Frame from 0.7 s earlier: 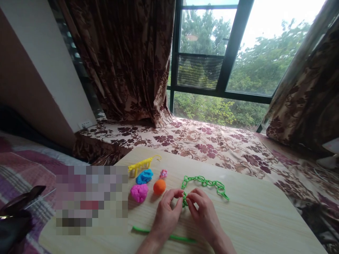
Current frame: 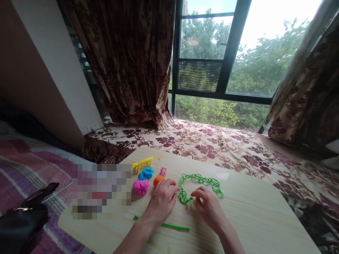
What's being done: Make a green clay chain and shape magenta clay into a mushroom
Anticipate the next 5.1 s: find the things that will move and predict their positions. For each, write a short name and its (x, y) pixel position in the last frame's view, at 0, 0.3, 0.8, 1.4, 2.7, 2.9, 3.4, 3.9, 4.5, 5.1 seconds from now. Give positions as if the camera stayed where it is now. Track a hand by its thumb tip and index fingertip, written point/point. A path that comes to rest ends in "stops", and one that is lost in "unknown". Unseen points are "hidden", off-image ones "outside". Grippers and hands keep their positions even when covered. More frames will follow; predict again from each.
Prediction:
long green clay rope: (164, 224) (162, 226) (172, 226) (176, 234) (181, 241) (181, 241) (162, 246) (163, 237) (179, 235) (175, 253)
left hand: (175, 194)/(182, 191) (149, 222)/(159, 214) (165, 227)/(168, 231) (168, 233)/(171, 234) outside/(183, 237) outside/(181, 243) outside/(145, 230) outside/(153, 227) outside/(193, 244) outside/(188, 248)
right hand: (200, 199)/(191, 198) (190, 217)/(185, 217) (194, 220)/(188, 214) (201, 233)/(195, 232) outside/(195, 241) outside/(196, 250) outside/(179, 245) outside/(180, 241) outside/(197, 246) outside/(192, 251)

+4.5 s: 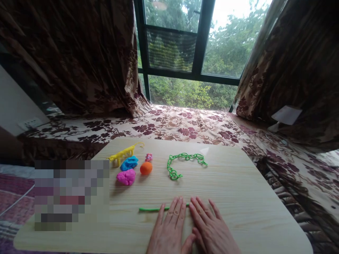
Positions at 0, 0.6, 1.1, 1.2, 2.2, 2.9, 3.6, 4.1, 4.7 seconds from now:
long green clay rope: (175, 207) (173, 223) (173, 212) (173, 211) (174, 207) (182, 207) (182, 208) (180, 207) (179, 201)
left hand: (189, 240)/(188, 210) (180, 241)/(184, 215) (180, 240)/(180, 211) (180, 239)/(180, 210) (149, 211)/(151, 207) (183, 233)/(185, 207) (185, 234)/(185, 205) (179, 231)/(182, 206) (166, 219)/(166, 195)
right hand: (198, 231)/(191, 210) (193, 242)/(188, 215) (195, 233)/(191, 208) (195, 234)/(191, 208) (212, 208)/(207, 207) (202, 224)/(195, 204) (197, 231)/(194, 207) (193, 231)/(185, 207) (203, 214)/(196, 198)

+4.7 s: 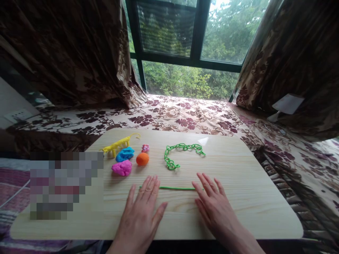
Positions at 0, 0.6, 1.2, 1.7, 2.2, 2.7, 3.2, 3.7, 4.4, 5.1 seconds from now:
long green clay rope: (175, 189) (158, 186) (165, 187) (153, 208) (151, 188) (152, 190) hidden hidden hidden hidden
short green clay strip: hidden hidden hidden (182, 181) (182, 166) (189, 155) (184, 161) (182, 160) (179, 164) (177, 162)
left hand: (163, 206)/(162, 183) (140, 196)/(143, 186) (164, 186)/(169, 188) (165, 181)/(166, 185) (182, 175)/(183, 169) (183, 168)/(187, 169) (174, 168)/(178, 167) (172, 169)/(178, 167) (172, 171)/(177, 164) (171, 170)/(175, 167)
right hand: (199, 200)/(193, 185) (179, 185)/(178, 186) (174, 186)/(172, 189) (179, 169)/(177, 174) (191, 152)/(187, 153) (187, 160)/(184, 166) (186, 157)/(184, 156) (182, 157)/(179, 156) (179, 162)/(177, 162) (177, 166)/(175, 161)

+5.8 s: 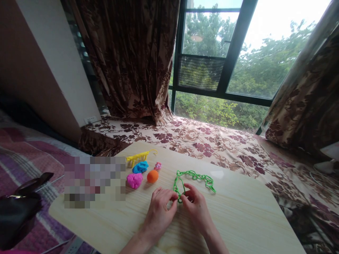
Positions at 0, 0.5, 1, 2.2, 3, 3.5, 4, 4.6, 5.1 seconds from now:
long green clay rope: hidden hidden hidden hidden (169, 193) (169, 194) (168, 197) (164, 194) (163, 197)
short green clay strip: (182, 186) (182, 188) (181, 188) (179, 191) stops
left hand: (175, 200)/(178, 200) (175, 197)/(177, 197) (172, 195)/(175, 197) (173, 198)/(178, 199) (175, 193)/(177, 192) (174, 195)/(177, 196) (175, 193)/(178, 196) (173, 189)/(176, 191) (173, 194)/(176, 191)
right hand: (183, 196)/(184, 186) (182, 197)/(184, 187) (183, 196)/(185, 187) (183, 191)/(181, 194) (183, 195)/(182, 190) (183, 197)/(181, 194) (182, 197)/(178, 195) (189, 193)/(186, 189) (184, 189)/(181, 201)

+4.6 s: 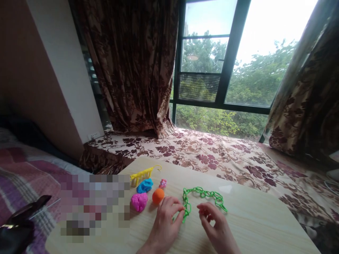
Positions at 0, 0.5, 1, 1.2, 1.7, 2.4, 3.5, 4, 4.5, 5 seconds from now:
long green clay rope: (174, 217) (172, 221) (172, 223) (171, 223) (173, 226) hidden (179, 225) stops
short green clay strip: (187, 210) (187, 212) (187, 213) (187, 215) (188, 218) (188, 215) (187, 217) (187, 219) (188, 215) (186, 218)
left hand: (183, 211)/(187, 213) (183, 216)/(186, 213) (183, 220)/(188, 214) (183, 218)/(187, 213) (184, 220)/(190, 216) (182, 220)/(188, 217) (180, 218)/(181, 221) (183, 229)/(183, 226) (180, 222)/(183, 224) (181, 224)/(186, 227)
right hand: (201, 215)/(197, 210) (194, 210)/(192, 225) (189, 221)/(187, 227) (190, 223)/(188, 230) (196, 208)/(195, 218) (195, 214)/(193, 219) (191, 215)/(189, 216) (191, 215)/(190, 216) (192, 227)/(190, 206) (191, 227)/(190, 225)

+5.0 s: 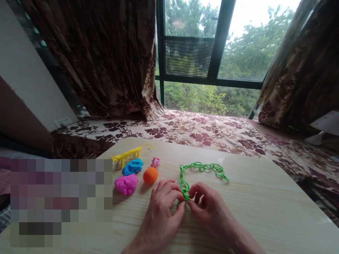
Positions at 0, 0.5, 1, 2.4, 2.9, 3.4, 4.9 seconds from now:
left hand: (180, 201)/(186, 204) (181, 203)/(186, 203) (179, 201)/(184, 203) (180, 199)/(182, 196) (180, 193)/(185, 188) (182, 194)/(184, 191) (186, 199)/(189, 199)
right hand: (192, 202)/(191, 200) (192, 201)/(190, 204) (196, 198)/(192, 203) (192, 202)/(185, 201) (191, 200)/(188, 201) (193, 196)/(190, 195) (193, 196)/(190, 201)

